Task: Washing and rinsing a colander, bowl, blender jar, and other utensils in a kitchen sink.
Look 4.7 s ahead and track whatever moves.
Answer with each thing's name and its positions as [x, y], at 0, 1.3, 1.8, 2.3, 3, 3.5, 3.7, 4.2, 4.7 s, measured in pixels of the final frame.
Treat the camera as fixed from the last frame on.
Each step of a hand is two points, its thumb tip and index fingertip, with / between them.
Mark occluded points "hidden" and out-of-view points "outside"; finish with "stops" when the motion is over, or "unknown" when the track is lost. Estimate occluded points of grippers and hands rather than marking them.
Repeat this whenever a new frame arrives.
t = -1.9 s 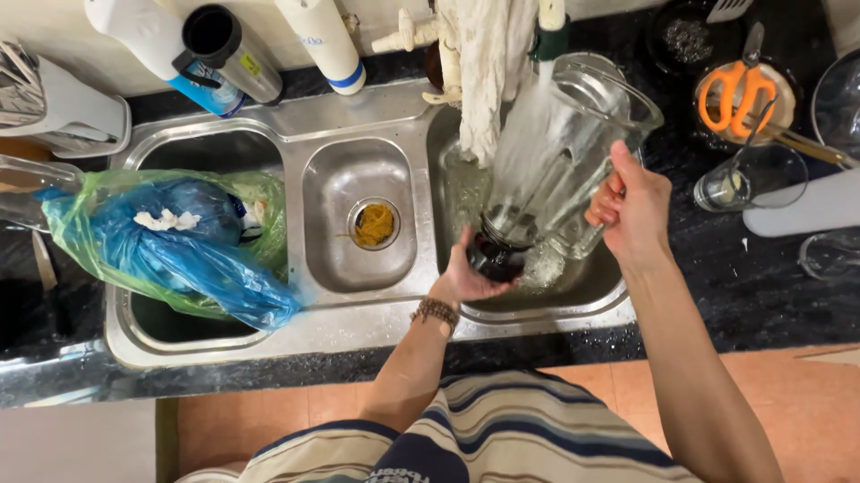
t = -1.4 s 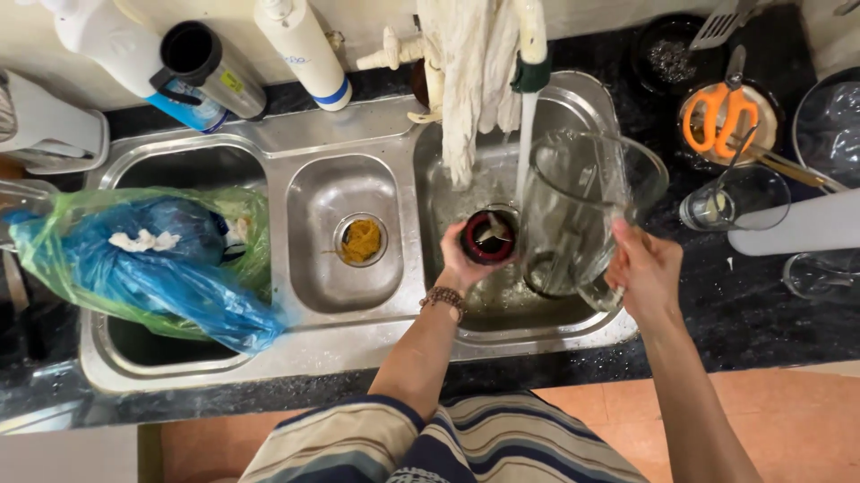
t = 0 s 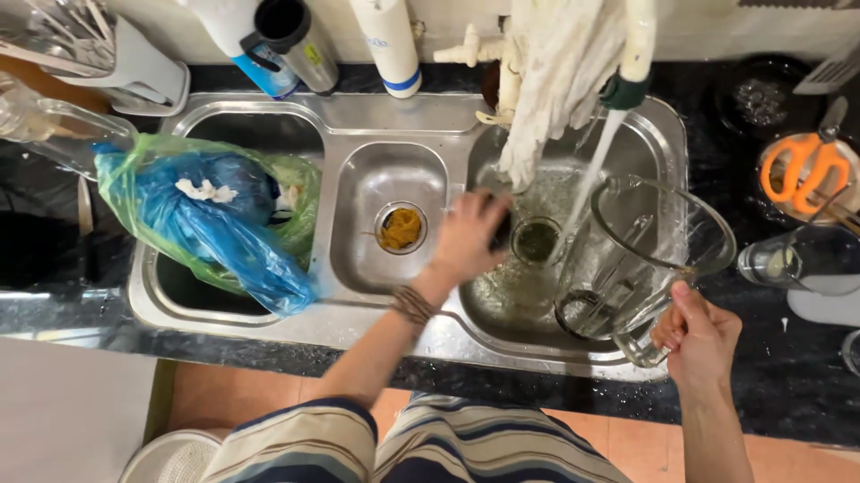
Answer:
glass blender jar: [638, 266] [617, 244] [637, 254] [647, 262] [611, 247] [572, 231] [579, 247] [639, 259] [648, 270]
black and red blender blade base: [497, 225] [309, 124] [246, 111] [300, 176] stops
left hand: [502, 256]/[505, 195] [305, 134]/[289, 130] [245, 118]/[245, 120] [345, 92]/[309, 70] [467, 110]/[433, 82] [526, 224]/[514, 228] [534, 188]/[554, 192] [598, 182]/[629, 177] [467, 169]/[441, 147]
right hand: [683, 287]/[682, 327] [653, 271]/[656, 312] [678, 291]/[686, 327] [703, 292]/[707, 327] [653, 281]/[650, 314] [605, 267]/[614, 295] [619, 281]/[624, 310] [689, 306]/[692, 335] [713, 324]/[707, 356]

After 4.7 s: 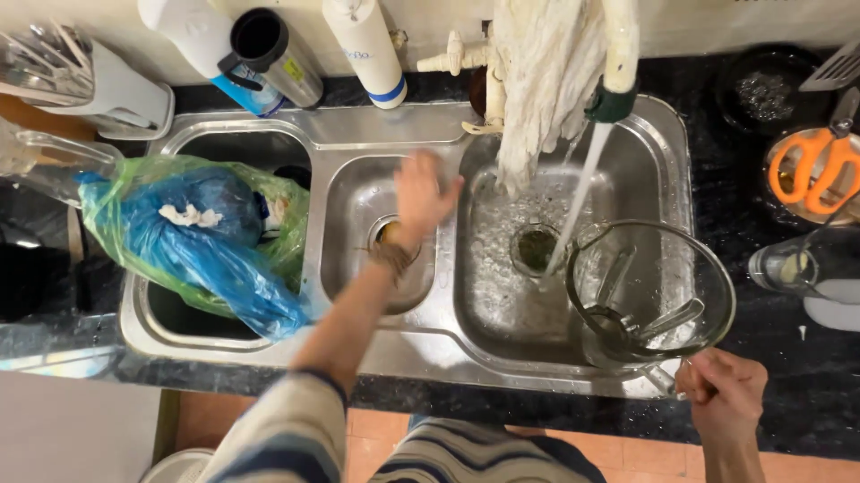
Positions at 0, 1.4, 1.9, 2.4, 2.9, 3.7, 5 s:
glass blender jar: [645, 295] [605, 284] [651, 316] [580, 268] [613, 287] [629, 298] [618, 275]
cream plastic tap lever: [478, 129] [478, 129] [478, 129] [478, 129] [508, 142] [521, 156] [521, 156]
left hand: [463, 180]/[438, 156] [562, 203]/[609, 212] [620, 249]/[653, 269] [538, 263]/[554, 281] [492, 139]/[494, 137] [571, 240]/[559, 226] [510, 236]/[503, 256]
right hand: [711, 357]/[702, 390] [677, 325]/[670, 362] [738, 374]/[720, 409] [673, 297]/[662, 335] [694, 317]/[677, 357] [708, 336]/[693, 380] [705, 307]/[695, 350]

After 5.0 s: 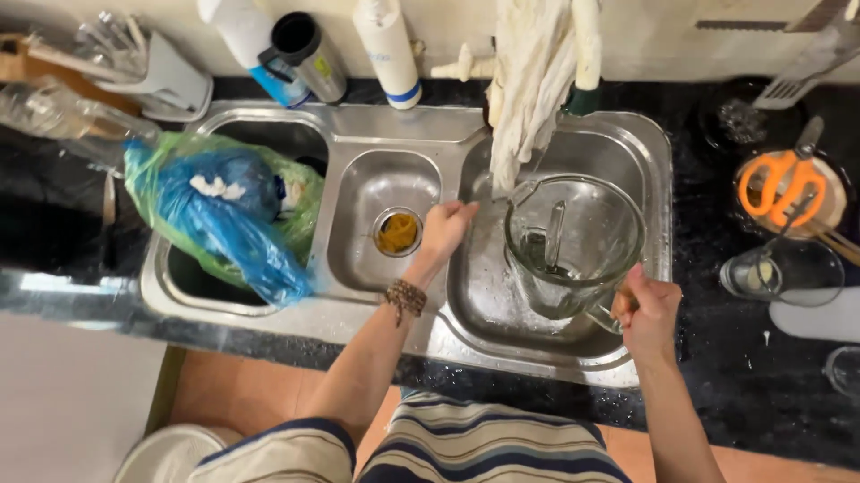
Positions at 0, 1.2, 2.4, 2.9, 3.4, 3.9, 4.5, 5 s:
glass blender jar: [571, 244] outside outside outside outside outside hidden hidden
orange mesh scrubber: [396, 232] [396, 232] [396, 232] [396, 232] [396, 232] [396, 232] [396, 232] [381, 262]
left hand: [474, 206]/[469, 226] outside outside outside outside outside [279, 394]/[278, 373] [375, 266]/[383, 253]
right hand: [637, 265]/[629, 306] outside outside outside outside outside [386, 440]/[387, 438] [472, 369]/[470, 370]

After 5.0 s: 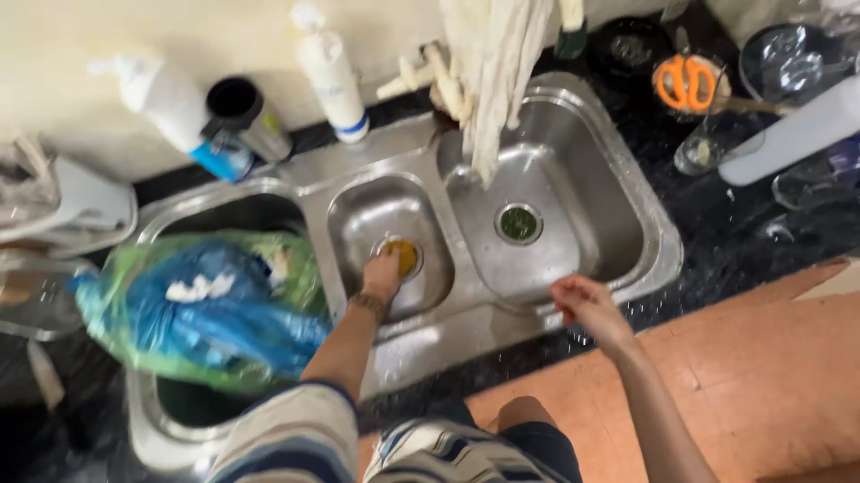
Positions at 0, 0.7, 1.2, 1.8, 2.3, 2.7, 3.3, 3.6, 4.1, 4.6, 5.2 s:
orange mesh scrubber: [400, 255] [532, 194] [547, 183] [536, 169] [508, 206] [384, 141] [350, 136] stops
cream plastic tap lever: hidden [476, 78] [453, 105] [433, 106] stops
left hand: [393, 268]/[395, 253] [527, 203]/[524, 182] [468, 106]/[450, 103] [532, 175]/[530, 155] [499, 175]/[507, 181] [368, 114]/[372, 126] [308, 164]/[266, 157] [314, 248]/[279, 242] [465, 194]/[437, 186] [415, 252]/[407, 269] [404, 191]/[387, 188]
right hand: [554, 288]/[550, 293] [526, 191]/[514, 192] [541, 158]/[535, 165] [535, 180]/[543, 140] [536, 145]/[531, 155] [484, 178]/[478, 187] [472, 195]/[466, 204] [442, 200]/[438, 209] [496, 177]/[489, 187] [516, 181]/[508, 188] [526, 179]/[518, 186]

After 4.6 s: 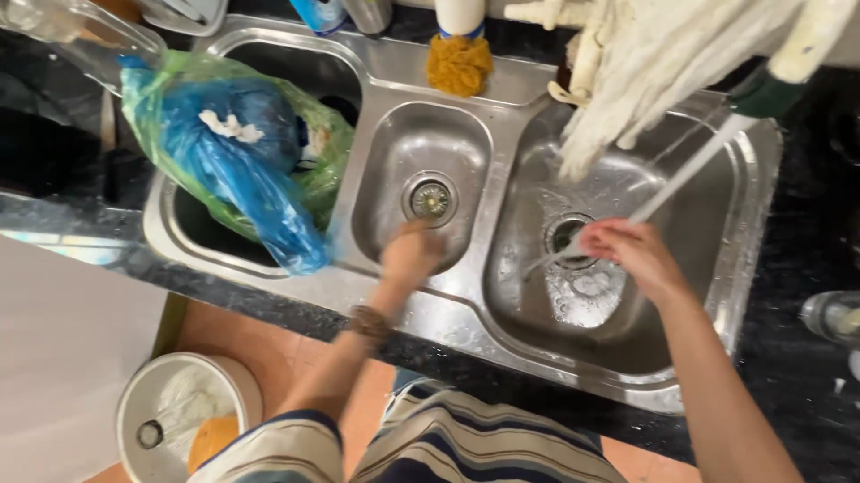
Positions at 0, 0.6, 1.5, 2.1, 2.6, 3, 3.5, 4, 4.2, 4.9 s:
left hand: [448, 239]/[434, 247] [475, 159]/[460, 143] [553, 253]/[554, 242] [507, 271]/[501, 274] [426, 350]/[372, 307] [604, 230]/[624, 239] [559, 220]/[558, 208] [500, 188]/[509, 180] [494, 194]/[503, 188] [526, 217]/[535, 214]
right hand: [601, 230]/[588, 230] [615, 232]/[602, 232] [606, 276]/[613, 239] [569, 228]/[556, 231] [565, 271]/[556, 276] [638, 246]/[622, 247] [636, 258]/[621, 257] [628, 262]/[635, 227] [759, 379]/[793, 369] [713, 158]/[759, 127]

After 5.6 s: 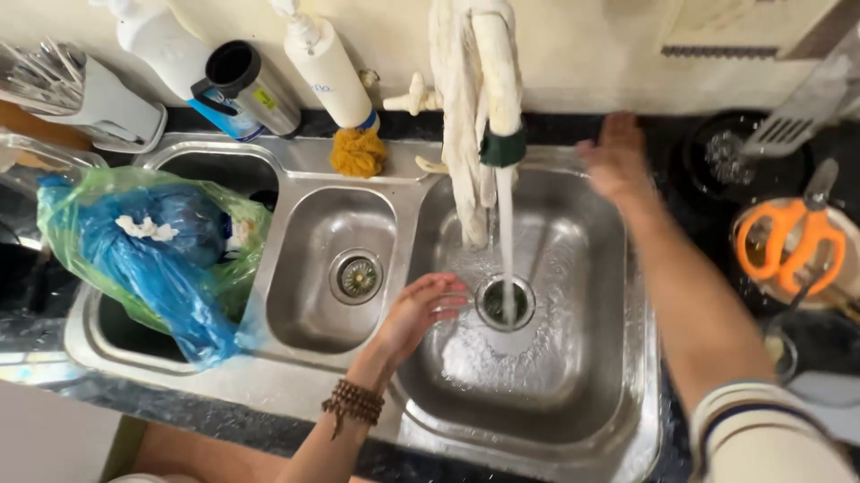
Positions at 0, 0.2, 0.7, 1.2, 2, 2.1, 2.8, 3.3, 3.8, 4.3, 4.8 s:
small dark brown bowl: hidden hidden hidden [450, 225] [480, 274] [471, 287] [458, 337] [440, 297] [412, 309] [429, 339] [434, 332]
beige fibrous loofah: hidden hidden hidden hidden [461, 274] [446, 289] [457, 310] [434, 297] [412, 314] [434, 344] [442, 337]
left hand: [440, 283]/[455, 279] [449, 284]/[464, 281] [476, 253]/[477, 248] [481, 275]/[476, 243] [480, 291]/[451, 260] [467, 286]/[459, 273] [439, 295]/[460, 310] [425, 301]/[440, 288] [401, 322]/[408, 300] [418, 351]/[411, 321] [433, 345]/[433, 320]
right hand: [585, 143]/[619, 114] [513, 163]/[517, 144] [529, 267]/[521, 279] [502, 312]/[498, 303] [471, 303]/[494, 275] [451, 320]/[473, 279] [460, 293]/[458, 295] [521, 362]/[510, 341] [567, 148]/[603, 110] [515, 169]/[521, 156] [524, 223]/[519, 225]

